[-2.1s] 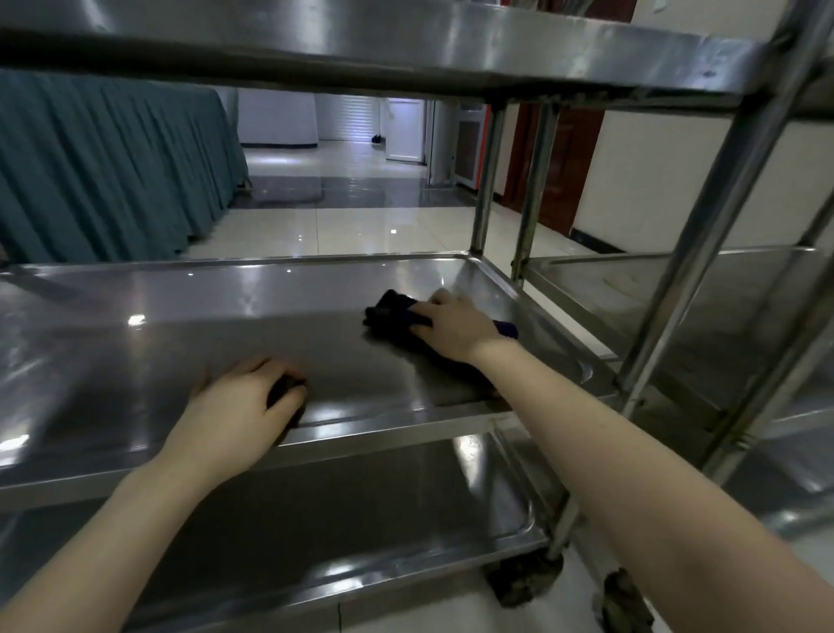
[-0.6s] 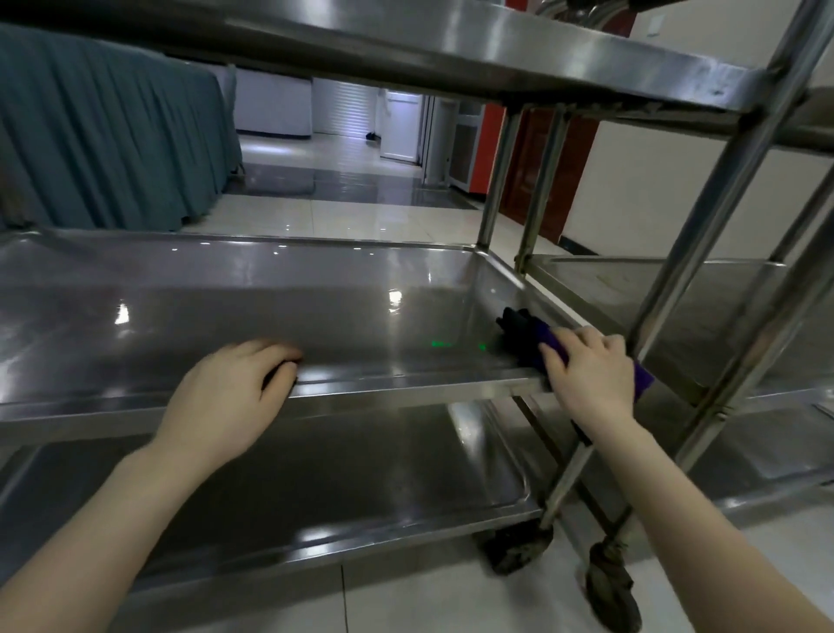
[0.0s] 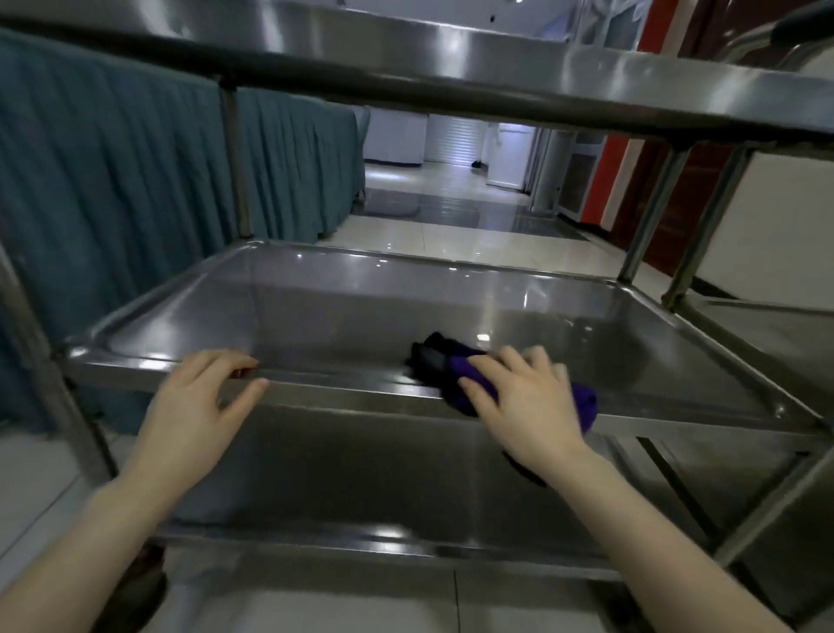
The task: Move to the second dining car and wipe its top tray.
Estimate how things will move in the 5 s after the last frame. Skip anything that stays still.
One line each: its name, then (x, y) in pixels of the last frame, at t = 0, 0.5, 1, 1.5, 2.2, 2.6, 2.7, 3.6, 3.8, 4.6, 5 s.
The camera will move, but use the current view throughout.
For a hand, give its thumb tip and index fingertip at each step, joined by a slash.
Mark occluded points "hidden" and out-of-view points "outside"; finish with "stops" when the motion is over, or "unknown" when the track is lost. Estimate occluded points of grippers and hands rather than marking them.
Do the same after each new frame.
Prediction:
purple and grey cleaning cloth: (485, 382) (306, 370) (292, 383) (141, 376) (150, 332) (163, 321) (159, 327) (275, 402) (288, 504) (241, 478) (215, 487)
left hand: (259, 391)/(253, 372) (196, 383)/(172, 361) (94, 383)/(90, 359) (36, 356)/(5, 319) (49, 347)/(60, 304) (51, 346)/(57, 306) (51, 347)/(57, 307) (88, 438)/(56, 401) (155, 556)/(161, 508) (166, 550)/(168, 540) (152, 553)/(161, 545)
right hand: (470, 377)/(472, 358) (267, 362)/(276, 350) (271, 394)/(269, 361) (102, 389)/(101, 353) (123, 320)/(127, 300) (140, 316)/(133, 300) (149, 328)/(136, 313) (275, 419)/(242, 393) (312, 506)/(283, 483) (216, 492)/(221, 464) (196, 505)/(192, 481)

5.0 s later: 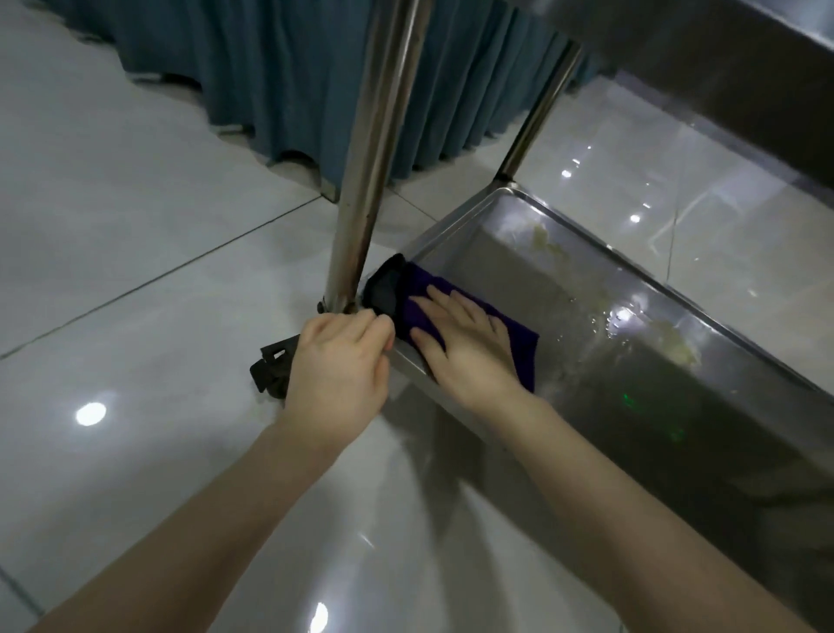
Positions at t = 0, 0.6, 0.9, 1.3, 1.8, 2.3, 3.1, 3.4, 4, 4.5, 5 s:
purple and grey cleaning cloth: (443, 317) (456, 321) (497, 333) (542, 418) (572, 416) (603, 381) (666, 502) (683, 428) (731, 467) (765, 466) (828, 531)
left hand: (366, 355)/(378, 352) (368, 366)/(381, 356) (386, 362)/(395, 347) (436, 396)/(443, 382) (490, 424)/(483, 408) (491, 432)/(477, 408) (574, 496)/(574, 480) (574, 494)/(571, 474) (648, 545)/(639, 533) (680, 558)/(682, 551) (726, 588)/(706, 573)
right hand: (418, 326)/(417, 293) (432, 328)/(433, 295) (481, 329)/(481, 301) (520, 436)/(504, 391) (551, 419)/(541, 382) (580, 379)/(578, 349) (648, 501)/(633, 459) (663, 416)/(663, 388) (710, 464)/(705, 432) (748, 454)/(745, 426) (811, 514)/(808, 486)

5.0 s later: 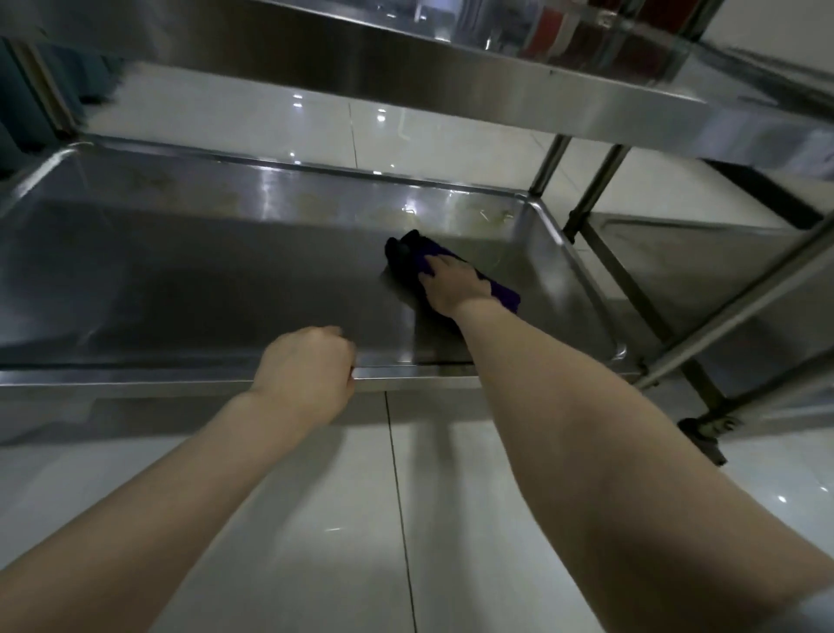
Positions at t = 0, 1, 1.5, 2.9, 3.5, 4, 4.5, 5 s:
purple and grey cleaning cloth: (443, 274) (474, 323) (514, 343) (551, 282) (576, 342) (501, 357) (326, 367) (423, 362)
left hand: (350, 363)/(345, 362) (409, 393)/(415, 373) (415, 394)/(425, 371) (454, 380)/(467, 367) (402, 389)/(420, 366) (326, 382)/(327, 356) (187, 410)/(209, 370) (23, 452)/(51, 388)
right hand: (423, 271)/(425, 253) (454, 324)/(441, 301) (496, 351)/(474, 332) (539, 279)/(533, 262) (560, 337)/(555, 317) (487, 378)/(477, 346) (302, 387)/(293, 350) (406, 380)/(399, 354)

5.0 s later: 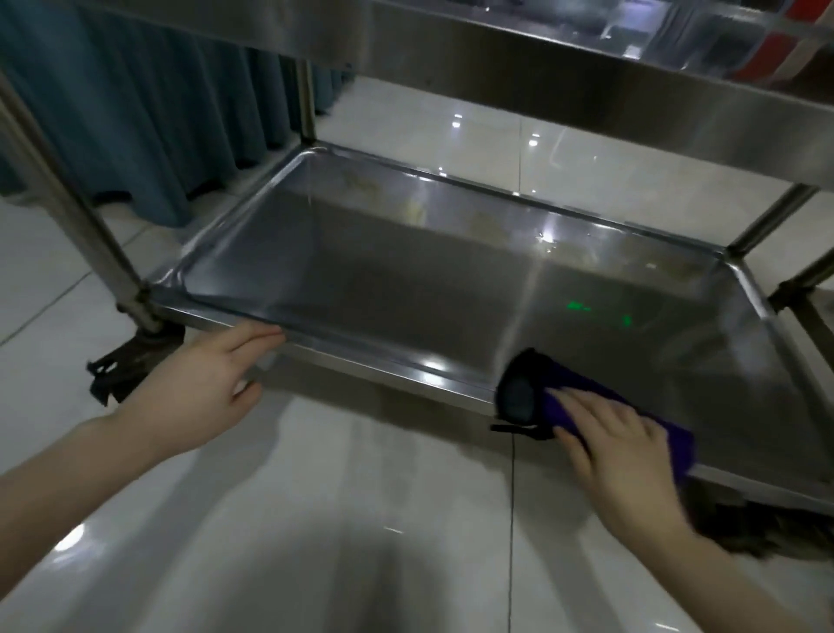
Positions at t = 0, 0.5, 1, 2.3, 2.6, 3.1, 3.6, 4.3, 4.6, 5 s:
purple and grey cleaning cloth: (586, 415) (385, 368) (210, 274) (338, 224) (385, 315) (467, 349) (674, 333) (740, 366) (616, 367) (638, 390)
left hand: (252, 390)/(275, 344) (180, 367)/(202, 329) (137, 302)/(138, 265) (234, 287)/(237, 269) (312, 305)/(318, 286) (393, 313)/(388, 290) (467, 339)/(460, 313) (539, 364)/(536, 334) (566, 364)/(564, 343) (532, 385)/(520, 364)
right hand: (564, 428)/(559, 398) (368, 398)/(363, 362) (174, 279)/(168, 260) (322, 226)/(326, 210) (378, 320)/(367, 296) (452, 363)/(436, 337) (656, 318)/(659, 305) (718, 355)/(720, 333) (591, 370)/(579, 340) (612, 384)/(610, 353)

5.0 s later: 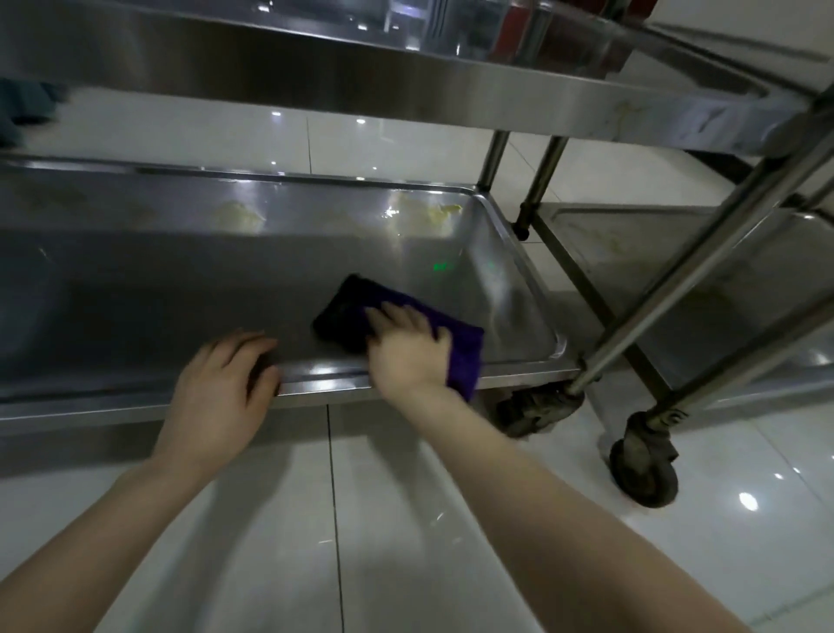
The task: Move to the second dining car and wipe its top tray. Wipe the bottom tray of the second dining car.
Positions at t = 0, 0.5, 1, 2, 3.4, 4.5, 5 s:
purple and grey cleaning cloth: (399, 333) (438, 335) outside (254, 407) hidden hidden hidden
left hand: (272, 366)/(270, 347) (3, 422)/outside outside outside/(21, 374) unknown
right hand: (372, 336)/(369, 307) (410, 338)/(415, 306) outside (264, 383)/(254, 377) unknown

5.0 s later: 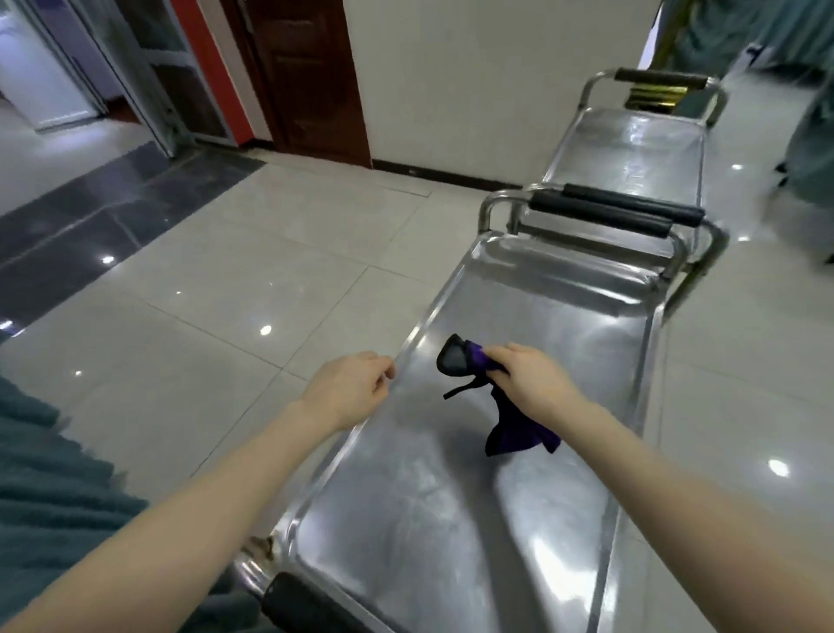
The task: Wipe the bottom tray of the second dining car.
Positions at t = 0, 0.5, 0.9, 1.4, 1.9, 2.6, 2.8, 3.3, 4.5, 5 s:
purple and grey cleaning cloth: (502, 395) (506, 400) (419, 374) (389, 336) (361, 315) (412, 298) (393, 298) (386, 345) (494, 389) (485, 385)
left hand: (383, 374)/(392, 371) (424, 339)/(437, 338) (352, 297)/(365, 299) (335, 285)/(349, 286) (359, 244)/(370, 247) (432, 243)/(442, 250) (435, 249)/(445, 256) (426, 313)/(438, 320) (461, 364)/(472, 363) (462, 360)/(472, 362)
right hand: (488, 366)/(481, 366) (508, 370)/(504, 366) (424, 349)/(427, 341) (393, 315)/(395, 314) (374, 296)/(381, 295) (427, 290)/(432, 293) (403, 296)/(415, 298) (396, 346)/(405, 350) (494, 379)/(507, 381) (484, 377)/(495, 376)

